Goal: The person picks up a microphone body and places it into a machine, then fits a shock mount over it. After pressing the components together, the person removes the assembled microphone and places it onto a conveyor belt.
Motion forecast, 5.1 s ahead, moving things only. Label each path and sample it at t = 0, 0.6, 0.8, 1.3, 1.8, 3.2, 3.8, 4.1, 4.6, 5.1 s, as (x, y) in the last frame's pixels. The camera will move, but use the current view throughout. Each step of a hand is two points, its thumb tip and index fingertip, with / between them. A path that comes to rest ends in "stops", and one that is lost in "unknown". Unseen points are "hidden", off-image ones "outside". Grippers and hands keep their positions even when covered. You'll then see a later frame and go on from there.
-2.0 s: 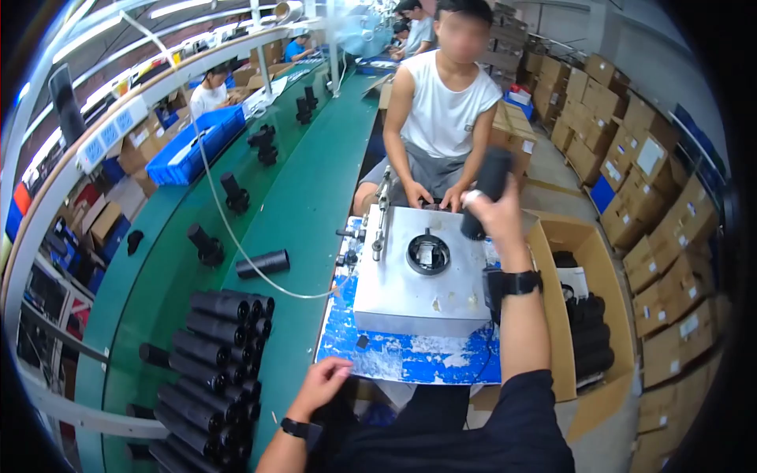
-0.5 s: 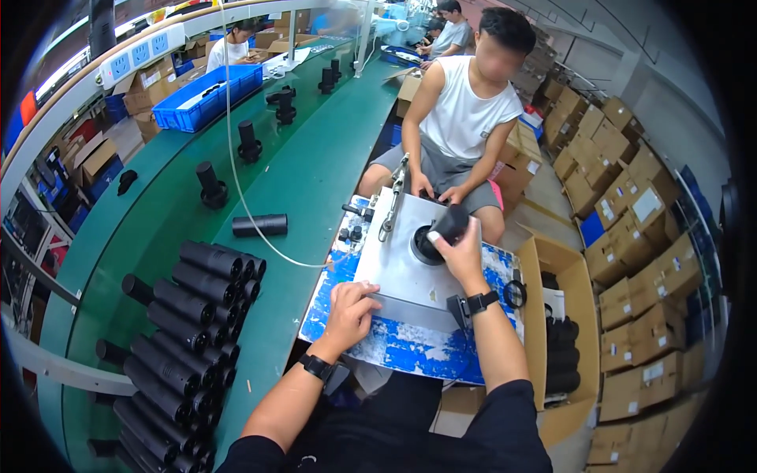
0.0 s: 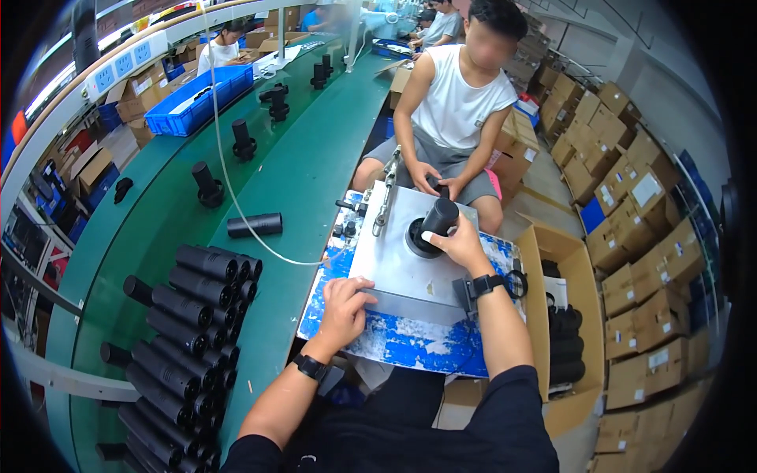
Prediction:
black cylindrical microphone body: (436, 223) (440, 222) (442, 223) (407, 131) (162, 233) (183, 207) stops
black cylindrical microphone body: (140, 290) (140, 290) (140, 290) (140, 290) (129, 280) (458, 351) (456, 352) (456, 351) (457, 352) (453, 220)
black ring shock mount: (422, 239) (422, 239) (422, 239) (379, 146) (167, 243) (196, 205) stops
left hand: (358, 305)/(370, 303) (346, 205)/(344, 200) (348, 205)/(342, 200) (157, 225)/(156, 214) (158, 280)/(151, 261) (311, 290)/(301, 295) stops
right hand: (424, 236)/(443, 211) (426, 232)/(444, 215) (426, 232)/(443, 215) (417, 114)/(444, 82) (170, 235)/(170, 210) (462, 351)/(455, 343) (460, 352)/(455, 342) (460, 352)/(455, 342) (470, 349)/(462, 334) (448, 219)/(462, 210)

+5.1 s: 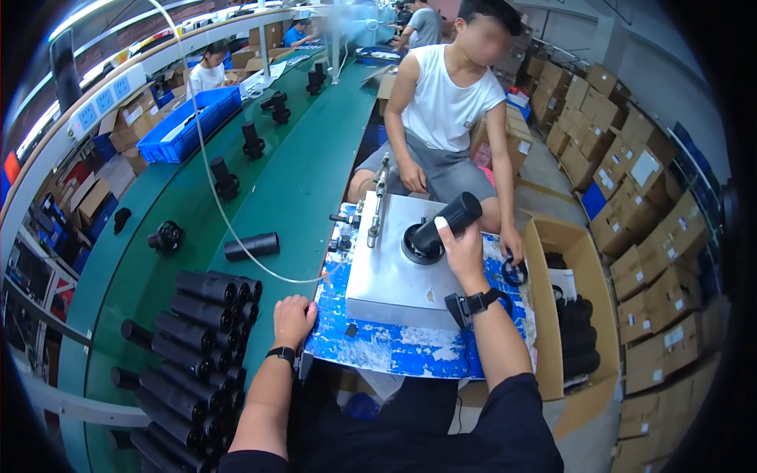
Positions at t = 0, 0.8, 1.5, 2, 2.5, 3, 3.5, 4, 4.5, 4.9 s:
black cylindrical microphone body: (446, 223) (428, 226) (431, 227) (428, 227) (429, 229) (426, 230) (428, 229) (217, 167) (175, 250) (179, 234)
black cylindrical microphone body: (137, 333) (137, 333) (137, 333) (137, 333) (137, 333) (137, 333) (137, 333) (137, 333) (162, 298) (119, 251)
black ring shock mount: (421, 245) (421, 245) (421, 245) (421, 245) (421, 245) (421, 245) (421, 245) (174, 214) (178, 264) (188, 246)
left hand: (314, 305)/(307, 311) (313, 305)/(306, 311) (312, 289)/(307, 300) (295, 291)/(301, 304) (302, 311)/(305, 322) (337, 214)/(334, 211) (337, 217)/(335, 202) (131, 297)/(127, 283) (164, 296)/(160, 268) (142, 271)/(142, 242)
right hand: (442, 223)/(456, 212) (410, 235)/(441, 218) (424, 231)/(441, 213) (424, 238)/(432, 206) (419, 239)/(436, 212) (418, 236)/(434, 214) (418, 235)/(432, 216) (212, 170)/(228, 102) (175, 255)/(170, 233) (179, 274)/(178, 238)

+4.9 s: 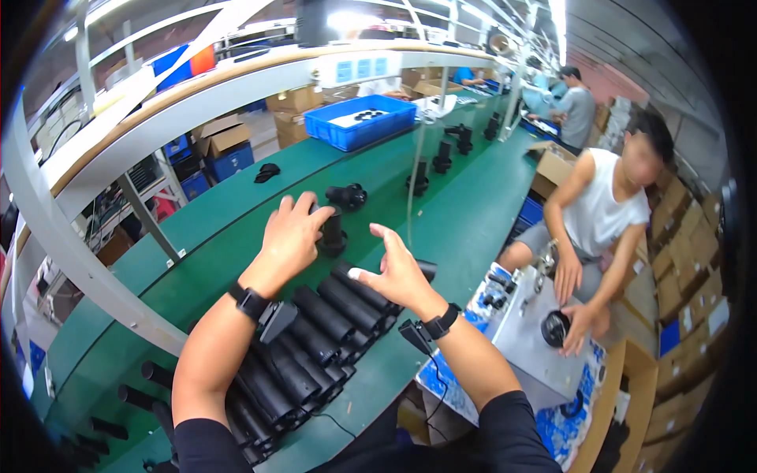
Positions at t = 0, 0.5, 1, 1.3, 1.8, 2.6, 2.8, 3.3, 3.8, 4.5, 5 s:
black cylindrical microphone body: (310, 213) (483, 297) (475, 330) (459, 329) (464, 361) (536, 376) (587, 332) (572, 315) (564, 315) stops
left hand: (316, 241)/(332, 216) (504, 417)/(508, 400) (497, 415)/(494, 395) (495, 415)/(496, 394) (470, 428)/(475, 413) (477, 402)/(478, 383) (451, 372)/(454, 365) (432, 359)/(434, 358) (432, 360)/(434, 358) (485, 288)/(489, 283) (496, 276)/(490, 270)
right hand: (359, 265)/(371, 233) (461, 313)/(481, 295) (462, 339)/(480, 324) (446, 341)/(464, 326) (454, 370)/(468, 349) (565, 372)/(554, 368) (601, 331)/(602, 326) (568, 311)/(587, 306) (556, 310)/(579, 311) (556, 318)/(574, 304) (556, 323)/(569, 304)

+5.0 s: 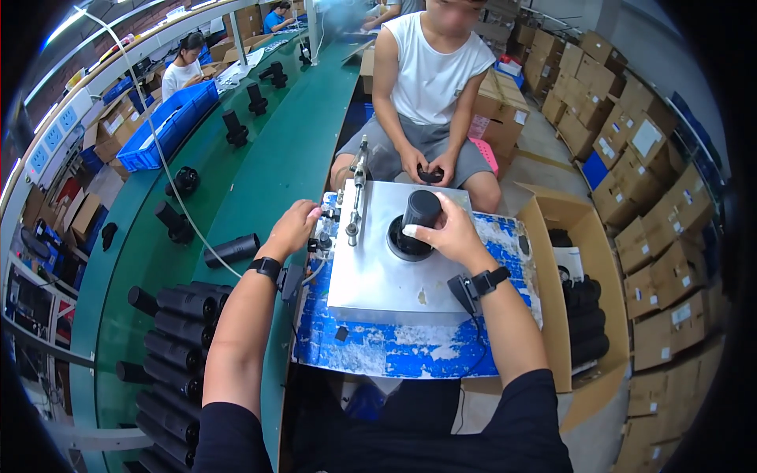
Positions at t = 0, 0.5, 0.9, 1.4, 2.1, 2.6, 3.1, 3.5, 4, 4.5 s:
black cylindrical microphone body: (419, 219) (416, 218) (419, 218) (421, 219) (170, 140) (171, 240) (174, 229) (177, 219) stops
black cylindrical microphone body: (142, 299) (142, 299) (142, 299) (142, 299) (142, 299) (142, 299) (136, 273) (139, 295) (487, 337) (448, 329)
black ring shock mount: (408, 239) (408, 239) (408, 239) (408, 239) (138, 197) (180, 256) (183, 243) (186, 231) stops
right hand: (410, 231)/(421, 199) (408, 231)/(417, 197) (404, 225)/(427, 201) (407, 222)/(432, 198) (138, 142)/(157, 73) (168, 248)/(165, 226) (148, 266)/(140, 242) (187, 290)/(182, 217) (484, 346)/(484, 314) (464, 323)/(450, 314)

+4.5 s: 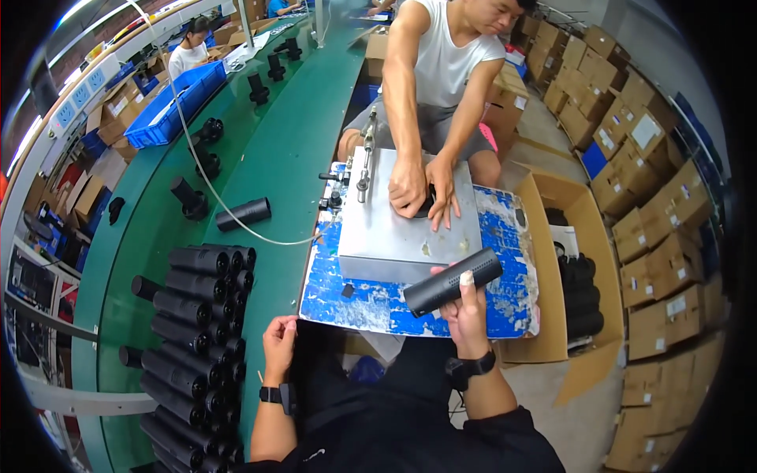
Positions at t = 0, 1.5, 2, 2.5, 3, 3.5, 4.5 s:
black cylindrical microphone body: (452, 281) (423, 181) (425, 181) (426, 185) (425, 183) (433, 174) (187, 167)
black cylindrical microphone body: (145, 287) (145, 287) (145, 287) (145, 287) (145, 287) (145, 287) (167, 262)
black ring shock mount: (423, 201) (423, 201) (423, 201) (423, 201) (423, 201) (418, 195) (156, 206)
left hand: (294, 321)/(297, 319) (298, 321)/(301, 319) (323, 193)/(323, 192) (337, 177)/(334, 175) (338, 178)/(333, 173) (169, 191)/(165, 173) (165, 265)/(164, 245)
right hand: (466, 275)/(453, 268) (411, 193)/(433, 167) (414, 193)/(427, 163) (417, 199)/(425, 179) (415, 194)/(430, 178) (424, 173)/(437, 155) (154, 183)/(169, 128)

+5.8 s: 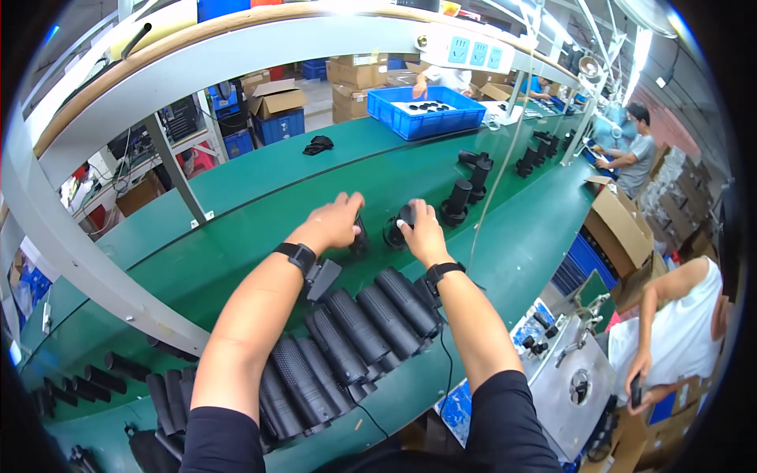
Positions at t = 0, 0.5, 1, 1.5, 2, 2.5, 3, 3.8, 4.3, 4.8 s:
black cylindrical microphone body: (406, 220) (427, 226) (456, 235) stops
black cylindrical microphone body: (356, 234) (457, 242) (580, 406) (482, 472) (505, 471) (504, 469) (503, 470) (503, 469) (505, 469) (618, 391)
black ring shock mount: (399, 233) (425, 243) (462, 256) stops
left hand: (355, 232)/(361, 210) (463, 238)/(472, 199) (561, 423)/(572, 386) (451, 466)/(461, 453) (396, 407)/(398, 407) stops
right hand: (405, 224)/(418, 201) (445, 265)/(463, 229) (579, 423)/(584, 399) outside/(497, 468) outside/(513, 465) outside/(512, 464) outside/(511, 463) outside/(511, 462) outside/(512, 463) (612, 392)/(621, 386)

